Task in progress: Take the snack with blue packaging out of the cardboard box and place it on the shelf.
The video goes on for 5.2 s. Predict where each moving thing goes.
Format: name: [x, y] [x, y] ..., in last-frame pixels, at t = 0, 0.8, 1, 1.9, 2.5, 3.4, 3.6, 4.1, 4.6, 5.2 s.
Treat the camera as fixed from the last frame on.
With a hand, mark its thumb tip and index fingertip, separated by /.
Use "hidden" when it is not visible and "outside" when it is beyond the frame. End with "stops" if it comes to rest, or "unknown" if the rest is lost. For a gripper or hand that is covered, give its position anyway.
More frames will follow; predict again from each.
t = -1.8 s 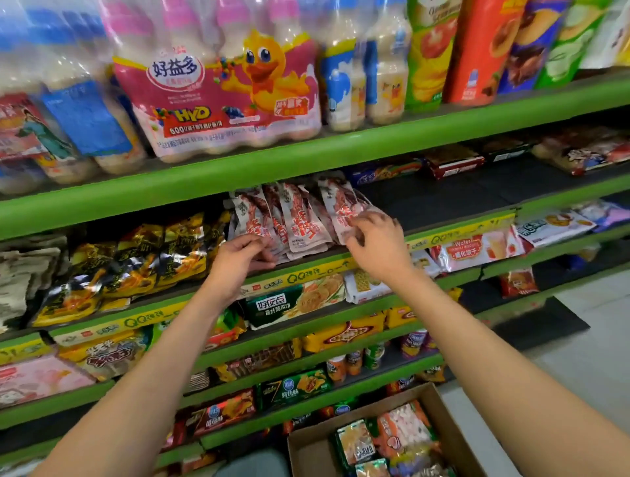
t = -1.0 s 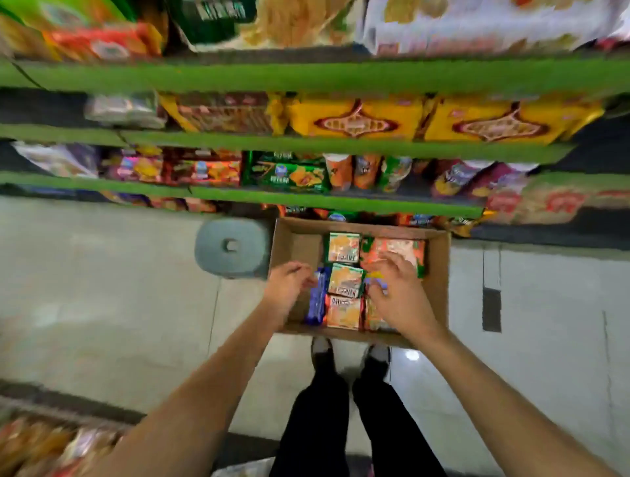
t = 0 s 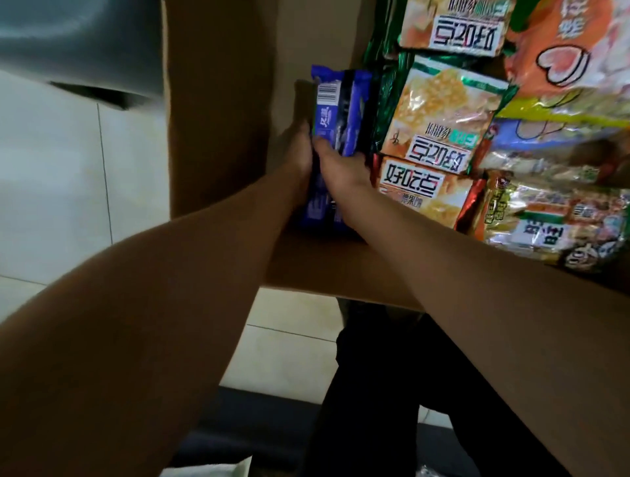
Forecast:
dark blue cookie pack: [337, 146] [341, 88] hidden hidden hidden hidden hidden hidden hidden hidden
dark blue cookie pack: [324, 128] [290, 97] hidden hidden hidden hidden hidden hidden hidden hidden
left hand: [310, 124]/[339, 139] [302, 11]/[364, 64] unknown
right hand: [316, 134]/[346, 156] [296, 91]/[313, 89] unknown

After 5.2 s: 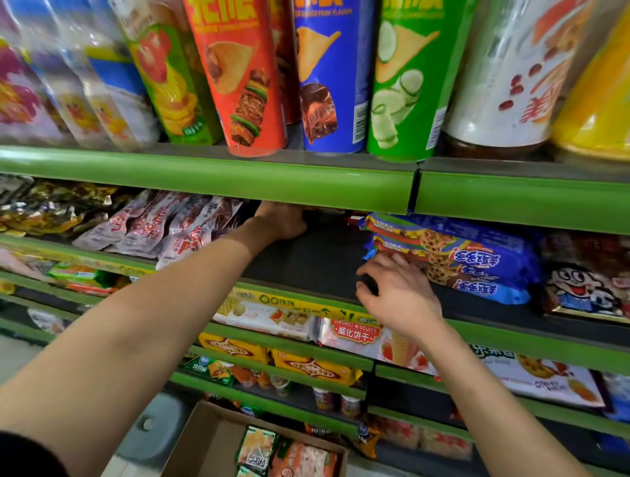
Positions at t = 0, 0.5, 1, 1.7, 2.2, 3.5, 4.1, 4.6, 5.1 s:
dark blue cookie pack: hidden hidden hidden [292, 273] [327, 276] [323, 270] [323, 270] [324, 266] [323, 264]
right hand: [357, 280]/[357, 270] [357, 282]/[357, 270] [356, 280]/[356, 268] [345, 327]/[363, 234] [369, 312]/[375, 253] [375, 290]/[377, 261] [377, 291]/[377, 264] [376, 284]/[377, 252] [382, 264]/[383, 239]

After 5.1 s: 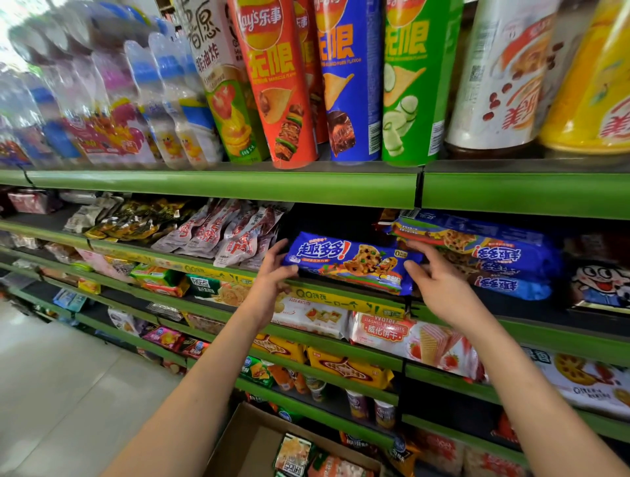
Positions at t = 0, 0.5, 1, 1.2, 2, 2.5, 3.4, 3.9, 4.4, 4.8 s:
dark blue cookie pack: [351, 262] [351, 262] [349, 261] [352, 262] [349, 263] [350, 263] [323, 237] [318, 237] [323, 237] [329, 223]
left hand: [298, 271]/[291, 242] [302, 279]/[297, 250] [302, 283]/[297, 251] [303, 280]/[296, 250] [298, 267]/[294, 248] [298, 267]/[294, 249] [327, 244]/[336, 232] [332, 250]/[334, 234] [331, 249]/[332, 231] [338, 232]/[341, 215]
right hand: [405, 261]/[406, 239] [396, 268]/[403, 252] [390, 277]/[403, 252] [398, 290]/[400, 247] [409, 269]/[401, 253] [406, 271]/[397, 254] [385, 283]/[380, 260] [349, 238]/[347, 233] [374, 230]/[379, 228] [366, 264]/[364, 237]

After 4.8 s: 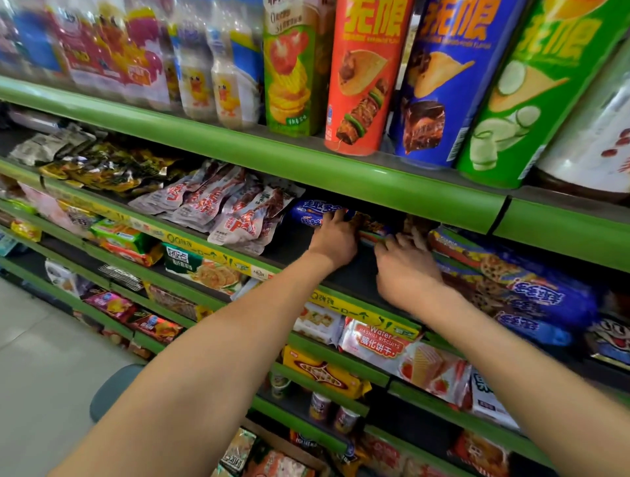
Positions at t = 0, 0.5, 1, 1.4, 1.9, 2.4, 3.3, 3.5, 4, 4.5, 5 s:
dark blue cookie pack: [343, 221] [347, 204] [355, 211] stops
dark blue cookie pack: [512, 272] [512, 272] [512, 272] [512, 272] [514, 269] [389, 278] [376, 276] [383, 275] [384, 260] [367, 287] [403, 273]
left hand: [353, 233]/[357, 215] [360, 216]/[358, 201] [353, 237]/[356, 226] [445, 234]/[439, 219] [436, 255]/[438, 237] [320, 275]/[329, 244] [314, 268]/[317, 255] [305, 251]/[312, 248] [337, 243]/[323, 221] [403, 257]/[408, 251] [347, 291]/[348, 250]
right hand: [381, 274]/[381, 245] [356, 295]/[353, 276] [352, 301]/[351, 275] [500, 317]/[496, 320] [552, 323]/[570, 275] [429, 310]/[441, 271] [420, 303]/[428, 285] [430, 288]/[437, 280] [434, 290]/[433, 283] [405, 267]/[409, 265] [446, 290]/[444, 268]

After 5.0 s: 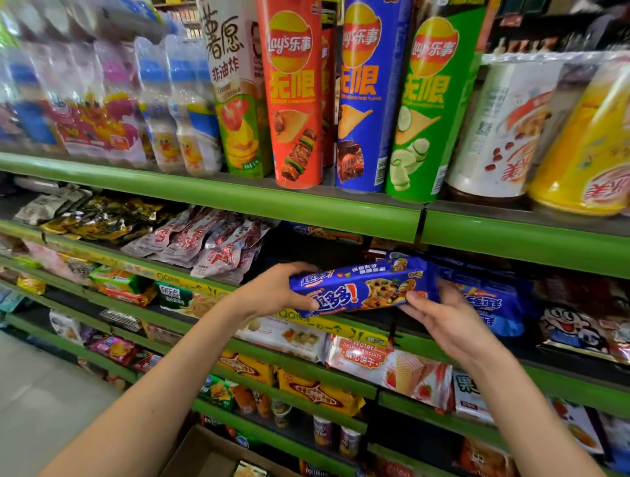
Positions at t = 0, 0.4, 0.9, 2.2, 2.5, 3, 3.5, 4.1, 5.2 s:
dark blue cookie pack: [362, 285] [358, 293] [357, 294] [366, 286] [364, 288] [368, 298] [372, 302] [321, 277] [309, 241]
left hand: [317, 307]/[317, 270] [309, 306]/[319, 274] [308, 303]/[311, 273] [302, 277]/[305, 263] [300, 267]/[300, 256] [303, 267]/[309, 273] [306, 282]/[316, 278] [285, 261]/[286, 252] [320, 257]/[330, 240]
right hand: [405, 296]/[404, 277] [400, 319]/[403, 288] [400, 318]/[403, 287] [412, 295]/[412, 302] [420, 284]/[415, 301] [424, 284]/[423, 307] [432, 285]/[430, 293] [373, 291]/[373, 279] [372, 298]/[367, 299]

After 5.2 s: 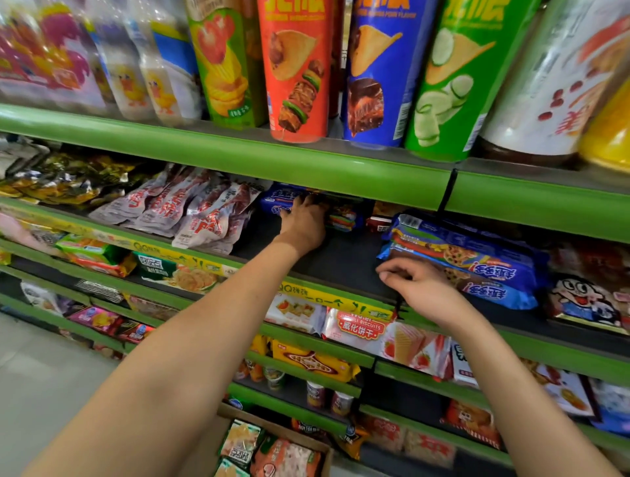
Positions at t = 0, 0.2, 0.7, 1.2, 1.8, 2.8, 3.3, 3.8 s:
dark blue cookie pack: [311, 208] [319, 207] [340, 210] stops
dark blue cookie pack: [466, 254] [466, 254] [456, 250] [409, 229] [315, 223] [354, 256] [350, 258] [349, 255]
left hand: [317, 226]/[328, 207] [358, 223]/[361, 206] [410, 254]/[410, 220] [348, 236]/[344, 205] [340, 256]/[335, 233] [298, 273]/[302, 239] [295, 274]/[300, 242] [298, 269]/[298, 239]
right hand: [377, 271]/[372, 272] [388, 268]/[381, 269] [496, 290]/[525, 248] [466, 255]/[482, 241] [355, 275]/[362, 211] [400, 285]/[401, 245] [393, 282]/[397, 249] [394, 277]/[400, 247]

